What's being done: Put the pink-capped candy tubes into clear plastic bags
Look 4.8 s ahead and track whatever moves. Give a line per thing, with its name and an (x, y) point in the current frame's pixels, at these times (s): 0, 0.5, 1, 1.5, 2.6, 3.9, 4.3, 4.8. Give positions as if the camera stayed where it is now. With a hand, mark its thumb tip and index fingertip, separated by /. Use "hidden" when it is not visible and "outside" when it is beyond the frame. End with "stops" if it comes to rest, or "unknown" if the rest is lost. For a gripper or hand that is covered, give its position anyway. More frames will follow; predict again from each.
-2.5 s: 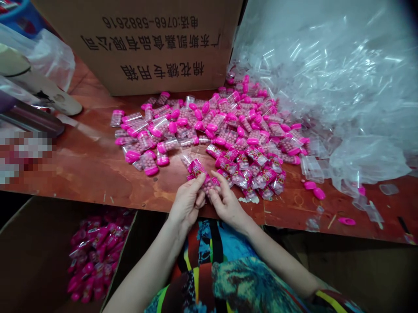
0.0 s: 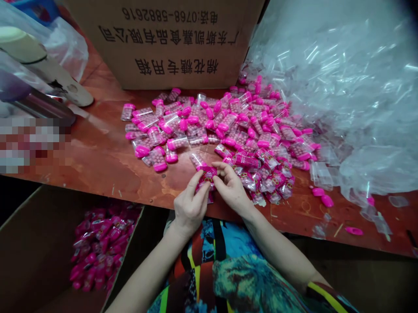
pink-capped candy tube: (197, 161) (197, 161) (193, 157) (212, 161) (225, 183) (224, 184) (224, 186) (225, 188)
pink printed plastic sleeve: (207, 173) (185, 170) (175, 173) (194, 168) (208, 172) (211, 176) stops
left hand: (209, 190)/(207, 181) (187, 170)/(186, 184) (175, 171)/(175, 181) (197, 170)/(197, 179) (209, 167)/(206, 185) (209, 170)/(221, 182) (215, 171)/(219, 185) (225, 180)/(220, 201)
right hand: (214, 176)/(211, 164) (213, 153)/(206, 143) (201, 165)/(189, 162) (201, 169)/(206, 161) (227, 184)/(222, 180) (226, 186)/(220, 173) (225, 189)/(220, 171) (219, 197)/(222, 173)

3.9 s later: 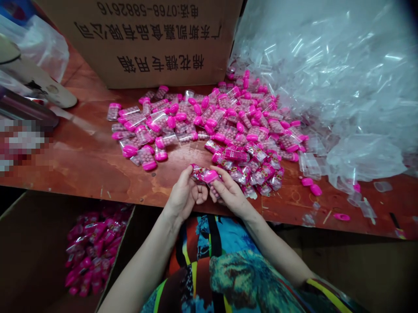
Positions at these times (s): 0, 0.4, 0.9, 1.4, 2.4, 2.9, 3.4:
left hand: (197, 166)/(209, 177) (202, 167)/(207, 181) (212, 175)/(208, 196) (210, 175)/(212, 190) (210, 178)/(217, 198) (218, 189)/(221, 185) (240, 171)/(225, 139)
right hand: (213, 181)/(209, 169) (212, 184)/(209, 167) (208, 193)/(211, 169) (211, 185)/(211, 167) (214, 182)/(209, 167) (211, 188)/(210, 171) (290, 167)/(282, 170)

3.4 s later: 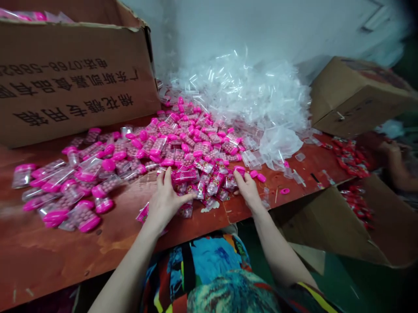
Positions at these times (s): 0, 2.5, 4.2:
bunch of sleeved candy tubes: hidden (173, 206) (186, 178)
right hand: (233, 172)/(232, 175) outside (188, 189)/(193, 171)

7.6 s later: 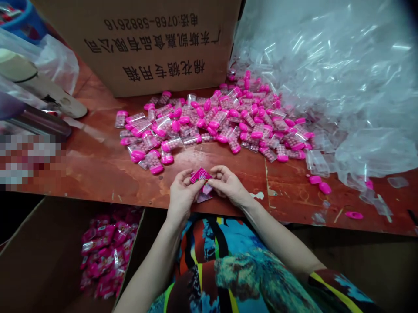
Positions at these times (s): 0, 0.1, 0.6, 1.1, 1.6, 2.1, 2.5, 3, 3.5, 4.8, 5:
pink printed plastic sleeve: (201, 177) (200, 178) (214, 167) (217, 167) (216, 157) (209, 154) (213, 157) (216, 159) (223, 161) (227, 159) (230, 161)
pink-capped candy tube: hidden hidden hidden hidden hidden (236, 151) (234, 166) (240, 171) (247, 174) (240, 173) (241, 181)
left hand: (207, 179)/(194, 171) (206, 180)/(193, 172) (204, 182)/(197, 172) (222, 166)/(215, 179) (217, 153)/(212, 163) (207, 153)/(202, 157) (210, 157)/(208, 159) (211, 160)/(211, 160) (219, 160)/(217, 164) (236, 161)/(235, 174) (237, 163)/(235, 180)
right hand: (208, 180)/(212, 173) (206, 182)/(208, 173) (218, 173)/(217, 165) (222, 165)/(222, 174) (232, 152)/(225, 150) (236, 156)/(238, 154) (241, 164)/(235, 165) (244, 174)/(238, 167) (252, 174)/(244, 169) (234, 181)/(239, 166) (243, 175)/(242, 162)

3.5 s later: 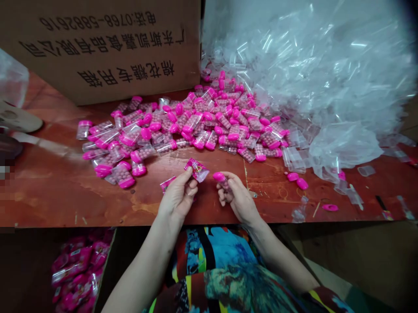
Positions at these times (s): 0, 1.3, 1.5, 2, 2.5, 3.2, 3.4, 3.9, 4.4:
pink printed plastic sleeve: (197, 170) (200, 168) (204, 170) (205, 170) (203, 167) (207, 172) (206, 172) (211, 174) (215, 175)
pink-capped candy tube: (222, 181) (216, 181) (217, 190) (214, 182) (216, 182) (215, 185) (216, 185) (219, 184) (223, 184)
left hand: (193, 169)/(190, 174) (208, 169)/(209, 183) (210, 171)/(211, 188) (214, 172)/(214, 186) (214, 173)/(214, 183) (217, 177)/(213, 189) (217, 177)/(218, 184) (222, 181)/(222, 189) (223, 180)/(225, 192)
right hand: (227, 181)/(220, 175) (209, 190)/(215, 173) (217, 184)/(218, 168) (214, 181)/(217, 170) (217, 190)/(215, 171) (214, 195)/(217, 172) (217, 195)/(217, 172) (219, 195)/(220, 171) (225, 192)/(222, 170)

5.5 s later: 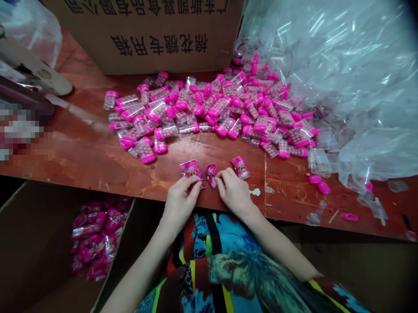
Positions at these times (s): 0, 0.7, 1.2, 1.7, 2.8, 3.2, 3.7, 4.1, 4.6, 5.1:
pink printed plastic sleeve: (212, 176) (214, 156) (193, 161) (148, 167) (220, 161) (218, 163) (220, 156) (223, 156) (230, 166) (232, 170)
pink-capped candy tube: hidden hidden hidden hidden (237, 160) (241, 167) (233, 174) (236, 175) (236, 174) (241, 174)
pink printed plastic sleeve: hidden hidden hidden hidden hidden hidden (213, 167) (213, 167) (213, 167) (201, 171)
left hand: (202, 183)/(204, 182) (202, 174)/(194, 170) (196, 162)/(193, 174) (148, 164)/(146, 180) (231, 163)/(223, 172) (225, 156)/(216, 167) (233, 161)/(230, 177) (238, 164)/(232, 179) (247, 176)/(241, 192) (196, 181)/(197, 169)
right hand: (215, 178)/(215, 180) (220, 163)/(218, 152) (199, 164)/(202, 150) (162, 142)/(156, 135) (233, 165)/(237, 153) (245, 169)/(245, 159) (235, 175)/(234, 164) (240, 177)/(236, 165) (242, 174)/(235, 173) (214, 178)/(210, 168)

